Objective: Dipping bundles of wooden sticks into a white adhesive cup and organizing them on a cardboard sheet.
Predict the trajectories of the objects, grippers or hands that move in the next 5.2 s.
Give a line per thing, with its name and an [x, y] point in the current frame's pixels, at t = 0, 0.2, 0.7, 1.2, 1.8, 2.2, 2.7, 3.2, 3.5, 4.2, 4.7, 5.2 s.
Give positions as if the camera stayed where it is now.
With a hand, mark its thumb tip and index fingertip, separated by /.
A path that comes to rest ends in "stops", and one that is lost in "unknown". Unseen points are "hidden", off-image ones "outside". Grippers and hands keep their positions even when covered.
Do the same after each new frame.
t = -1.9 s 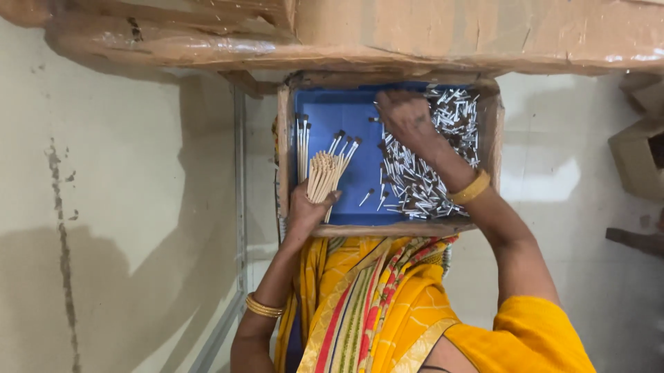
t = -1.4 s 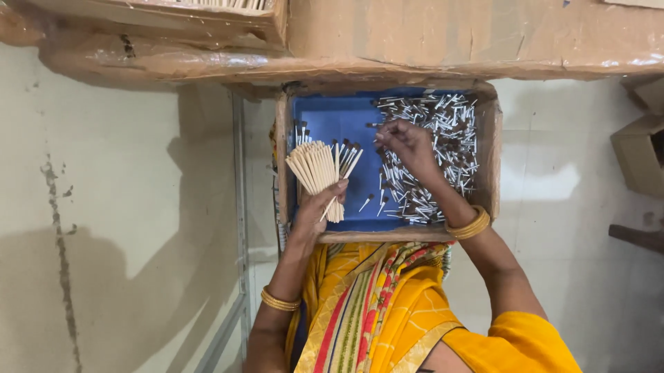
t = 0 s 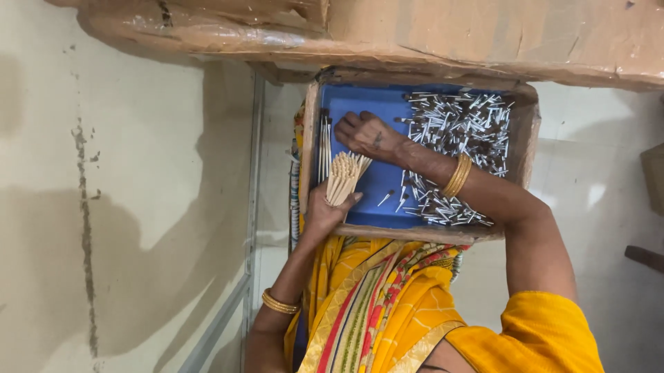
bundle of wooden sticks: [343, 178] [336, 176] [321, 174] [282, 171] [336, 177] [349, 179] [366, 181] [344, 169] [348, 174] [372, 202] [338, 177] [349, 178]
small wooden paintbrush: hidden hidden hidden [314, 160] [373, 179] [386, 189] hidden hidden hidden hidden hidden hidden
small wooden paintbrush: hidden hidden hidden hidden hidden hidden hidden hidden [400, 179] [393, 177] [383, 172] [383, 172]
left hand: [358, 195]/[351, 183] [356, 193]/[351, 184] [349, 185]/[344, 175] [314, 174]/[306, 166] [363, 192]/[362, 180] [376, 198]/[375, 189] [373, 195]/[369, 179] [356, 186]/[352, 174] [370, 190]/[371, 181] [367, 200]/[363, 188] [366, 192]/[359, 182] [377, 193]/[370, 183]
right hand: [352, 140]/[346, 134] [371, 119]/[364, 109] [408, 132]/[402, 127] [360, 212]/[353, 202] [412, 144]/[412, 144] [418, 160]/[421, 159] [397, 207]/[383, 198] [413, 151]/[414, 147] [418, 146]/[415, 144] [399, 161]/[391, 164] [401, 150]/[401, 141] [406, 158]/[408, 160]

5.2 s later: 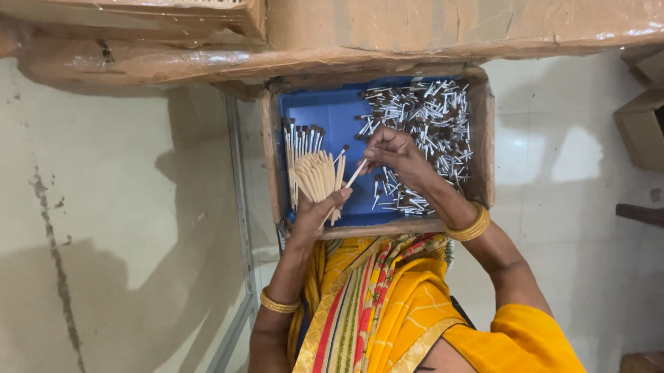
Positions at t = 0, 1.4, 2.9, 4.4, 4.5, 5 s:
bundle of wooden sticks: [317, 180] [331, 184] [322, 181] [317, 179] [318, 182] [367, 198]
left hand: [346, 191]/[339, 181] [348, 192]/[342, 177] [347, 193]/[348, 186] [345, 190]/[342, 182] [347, 192]/[341, 182] [343, 209]/[353, 182]
right hand: [369, 151]/[371, 153] [367, 147]/[368, 151] [382, 141]/[381, 143] [374, 140]/[376, 142] [367, 149]/[370, 149] [380, 117]/[395, 117]

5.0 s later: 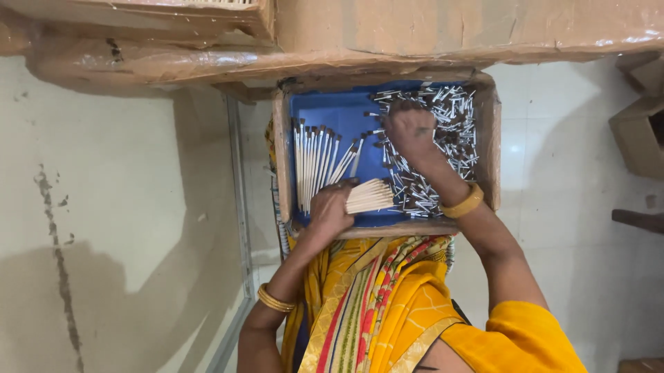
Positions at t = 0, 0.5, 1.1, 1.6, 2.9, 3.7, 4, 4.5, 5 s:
bundle of wooden sticks: [367, 197] [320, 177] [316, 179] [323, 185] [330, 187] [315, 183] [310, 181] [316, 177] [350, 194]
small wooden paintbrush: hidden hidden [349, 181] [340, 166] hidden hidden hidden hidden hidden
left hand: [343, 208]/[354, 181] [337, 190]/[330, 175] [345, 191]/[344, 182] [335, 193]/[329, 177] [331, 191]/[329, 177] [335, 194]/[332, 187] [331, 193]/[328, 185] [341, 188]/[342, 181] [351, 196]/[346, 183]
right hand: [381, 117]/[395, 117] [379, 109]/[385, 101] [373, 142]/[371, 144] [355, 133]/[358, 125] [372, 120]/[366, 116] [374, 112]/[372, 105] [378, 107]/[382, 104] [373, 139]/[369, 142] [367, 153]/[366, 157]

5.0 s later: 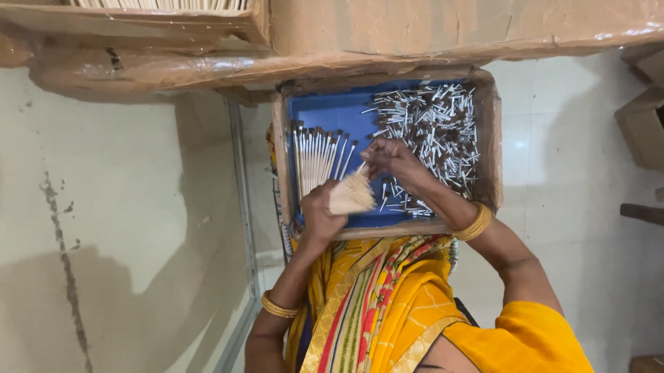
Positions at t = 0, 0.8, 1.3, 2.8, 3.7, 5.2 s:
bundle of wooden sticks: [351, 196] [312, 181] [343, 194] [318, 177] [327, 190] [321, 186]
small wooden paintbrush: hidden [343, 179] [356, 171] hidden hidden hidden
left hand: [351, 198]/[346, 184] [338, 189]/[338, 182] [350, 197]/[345, 187] [346, 186]/[346, 178] [341, 197]/[333, 188] [348, 196]/[345, 187]
right hand: [367, 154]/[366, 158] [367, 138]/[364, 142] [363, 150]/[363, 154] [379, 134]/[375, 134] [385, 153]/[377, 130] [370, 154]/[368, 155]

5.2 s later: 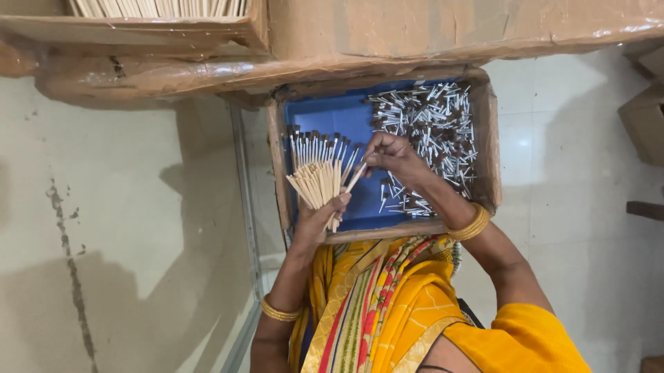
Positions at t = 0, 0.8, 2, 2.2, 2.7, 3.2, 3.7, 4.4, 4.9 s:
bundle of wooden sticks: [319, 188] [317, 195] [333, 194] [318, 194] [321, 186] [325, 186] [342, 191] [322, 189] [311, 182]
small wooden paintbrush: hidden hidden hidden hidden [350, 182] [357, 183] [361, 175] [352, 183] [352, 183]
left hand: [346, 198]/[343, 189] [336, 203]/[334, 201] [337, 199]/[332, 186] [338, 204]/[334, 205] [347, 195]/[343, 188] [351, 199]/[346, 190] [354, 197]/[351, 183] [338, 196]/[334, 188] [336, 192]/[334, 186]
right hand: [367, 155]/[365, 157] [386, 123]/[373, 110] [369, 144]/[368, 145] [393, 126]/[385, 116] [374, 146]/[372, 147] [380, 146]/[378, 150] [369, 153]/[372, 157] [387, 126]/[375, 113] [376, 123]/[378, 117]

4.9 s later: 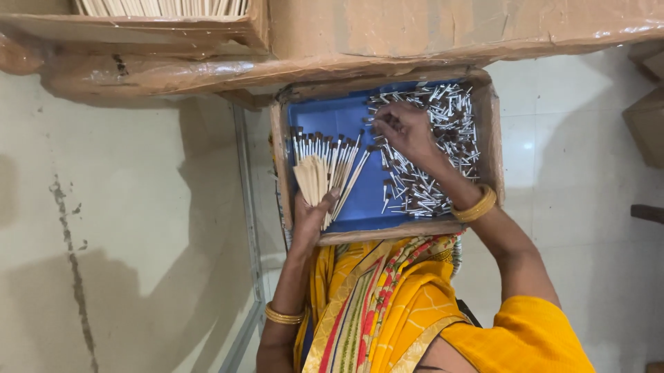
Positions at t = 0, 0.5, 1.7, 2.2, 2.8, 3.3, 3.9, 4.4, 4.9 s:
bundle of wooden sticks: [312, 181] [323, 187] [316, 183] [326, 186] [350, 188] [319, 178] [354, 202] [314, 182] [316, 181]
small wooden paintbrush: hidden hidden [347, 179] [355, 179] [364, 190] stops
left hand: [337, 192]/[334, 185] [347, 198]/[350, 188] [340, 191]/[341, 185] [349, 193]/[317, 188] [339, 205]/[335, 185] [343, 186]/[343, 180] [345, 204]/[345, 190] [329, 190]/[321, 177] [343, 191]/[345, 183]
right hand: [377, 123]/[378, 117] [383, 139]/[383, 142] [371, 137]/[369, 140] [368, 153]/[369, 156] [380, 130]/[374, 109] [375, 136]/[376, 132] [367, 156]/[370, 157] [374, 147]/[371, 111] [369, 145]/[370, 147]

